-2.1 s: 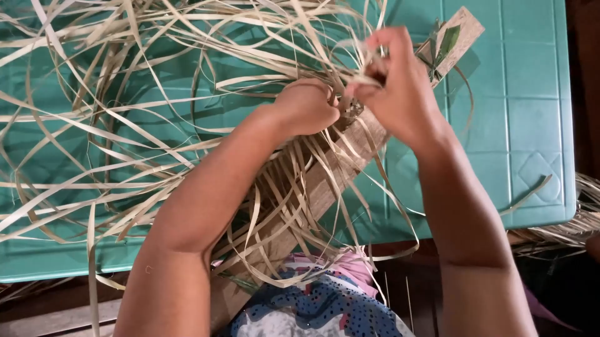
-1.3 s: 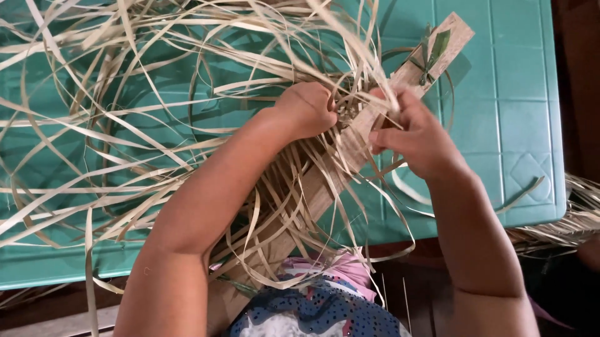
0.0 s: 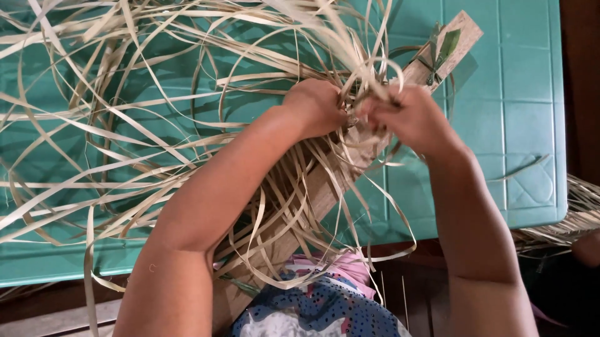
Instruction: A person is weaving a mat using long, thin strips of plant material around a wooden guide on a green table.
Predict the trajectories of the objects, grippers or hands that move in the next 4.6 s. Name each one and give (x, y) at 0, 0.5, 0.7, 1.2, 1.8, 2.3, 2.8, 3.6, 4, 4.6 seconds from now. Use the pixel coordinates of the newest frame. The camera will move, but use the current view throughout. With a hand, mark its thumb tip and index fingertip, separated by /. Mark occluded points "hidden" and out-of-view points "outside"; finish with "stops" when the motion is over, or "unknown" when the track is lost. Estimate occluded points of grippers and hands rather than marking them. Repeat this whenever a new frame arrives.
left hand: (345, 118)/(329, 123) (343, 120)/(323, 120) (341, 115)/(329, 117) (337, 118)/(334, 110) (340, 118)/(337, 120) (344, 119)/(329, 118) (350, 113)/(330, 110) (349, 116)/(336, 116) (345, 113)/(334, 119) (343, 115)/(328, 121)
right hand: (364, 111)/(364, 122) (411, 37)/(395, 20) (387, 88)/(385, 78) (367, 110)/(382, 113) (355, 95)/(381, 115) (358, 109)/(368, 112) (351, 120)/(361, 116) (375, 137)/(364, 107) (420, 147)/(396, 91) (566, 291)/(502, 249)

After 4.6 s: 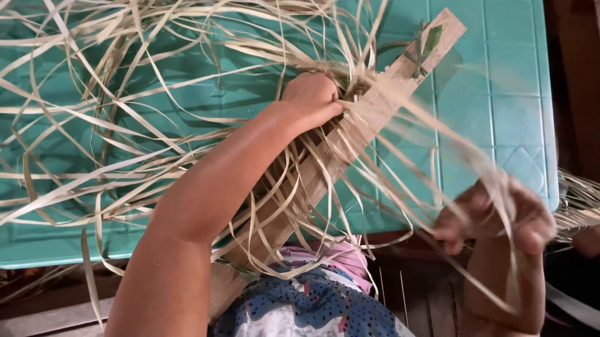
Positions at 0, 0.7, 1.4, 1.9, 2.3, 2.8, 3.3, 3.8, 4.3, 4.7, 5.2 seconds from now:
bunch of long pale plant strips: (309, 105) (313, 107) (315, 97) (318, 91) (310, 104) (315, 102) (324, 97) (331, 94) (321, 100) stops
left hand: (334, 107)/(319, 111) (344, 99)/(340, 110) outside outside (307, 95)/(305, 94) (322, 81)/(325, 83) (343, 64)/(349, 90) (340, 6)/outside (338, 117)/(336, 111) (323, 93)/(318, 105) (314, 103)/(311, 104)

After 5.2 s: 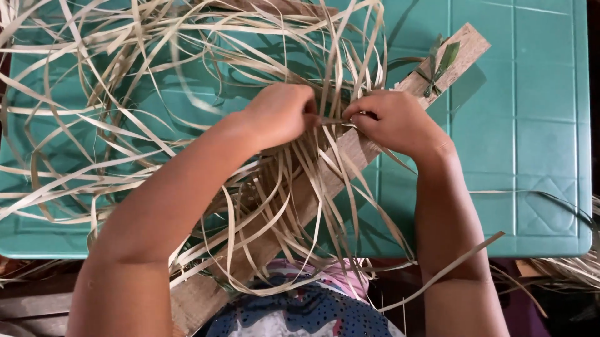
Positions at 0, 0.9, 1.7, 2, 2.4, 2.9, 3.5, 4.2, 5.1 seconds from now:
bunch of long pale plant strips: (322, 117) (315, 115) (317, 118) (318, 118) (316, 119) (308, 122) (304, 126) (303, 125) (309, 121)
left hand: (311, 121)/(310, 122) (311, 119)/(310, 124) (315, 119)/(315, 119) (314, 122)/(311, 127) (313, 119)/(308, 128) (309, 119)/(298, 132) (307, 120)/(297, 134) (314, 116)/(307, 128) (323, 118)/(314, 127)
right hand: (350, 116)/(343, 113) (316, 111)/(323, 106) (320, 108)/(328, 108) (318, 111)/(327, 106) (317, 131)/(334, 135) (333, 145)/(328, 150) (337, 137)/(333, 130) (333, 134)/(339, 137) (347, 76)/(357, 83)

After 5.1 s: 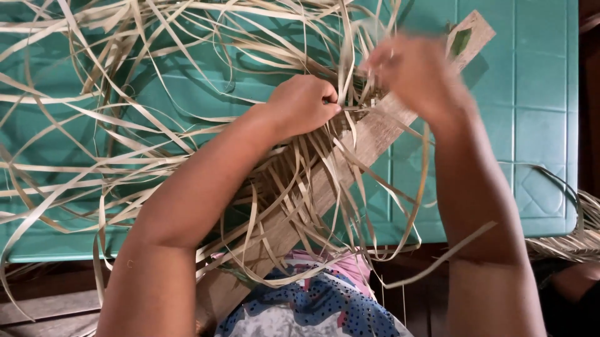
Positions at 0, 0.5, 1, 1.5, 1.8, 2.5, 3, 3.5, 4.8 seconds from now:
left hand: (338, 107)/(328, 116) (339, 106)/(328, 118) (333, 107)/(326, 117) (338, 103)/(325, 116) (338, 103)/(326, 116) (335, 108)/(325, 108) (336, 106)/(340, 113) (334, 101)/(336, 113) (351, 108)/(338, 118)
right hand: (368, 63)/(375, 71) (345, 86)/(354, 90) (351, 122)/(363, 123) (348, 119)/(368, 120) (358, 117)/(372, 125) (402, 51)/(403, 72) (354, 87)/(382, 99) (356, 92)/(366, 88) (369, 85)/(362, 80)

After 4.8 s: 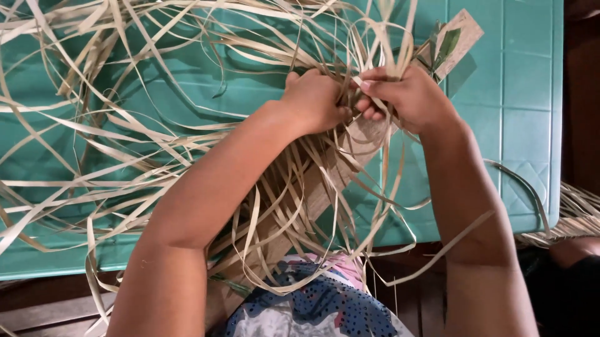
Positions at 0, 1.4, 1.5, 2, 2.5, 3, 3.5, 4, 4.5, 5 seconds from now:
wooden guide plank: (331, 170) (331, 170) (331, 170) (331, 170) (331, 170) (331, 170) (331, 170) (331, 170) (331, 170) (341, 160)
left hand: (345, 109)/(331, 118) (347, 104)/(333, 113) (349, 104)/(335, 114) (355, 106)/(332, 114) (350, 107)/(327, 114) (352, 107)/(329, 115) (350, 104)/(334, 110) (347, 107)/(326, 110) (368, 83)/(337, 84) unknown
right hand: (363, 87)/(356, 81) (386, 150)/(380, 155) (425, 181)/(409, 172) (558, 85)/(575, 96) (372, 30)/(406, 53) (426, 196)/(412, 191) (378, 124)/(371, 104) (423, 235)/(389, 230) (366, 3)/(374, 7) (358, 102)/(361, 97)

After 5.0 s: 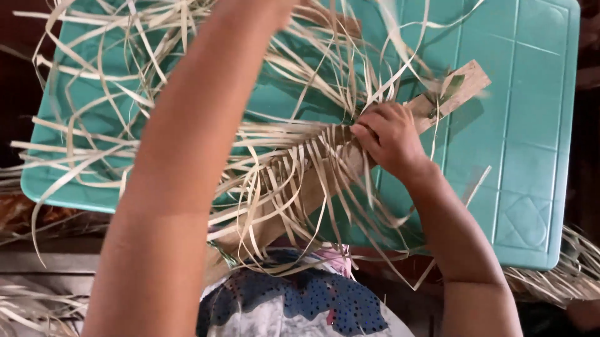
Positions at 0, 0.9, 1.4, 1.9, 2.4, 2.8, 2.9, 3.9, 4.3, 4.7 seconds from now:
bunch of long pale plant strips: (321, 131) (333, 130) (342, 121) stops
wooden guide plank: (337, 173) (350, 163) (353, 163) (353, 163) (353, 163) (361, 155) (364, 152) (349, 161) stops
right hand: (356, 124)/(361, 120) (373, 104)/(376, 95) (378, 103)/(360, 94) (401, 158)/(384, 117) (400, 155)/(382, 116) (403, 148)/(383, 116) (403, 148)/(384, 116) (400, 140)/(388, 107) (369, 122)/(378, 120) (375, 103)/(378, 100)

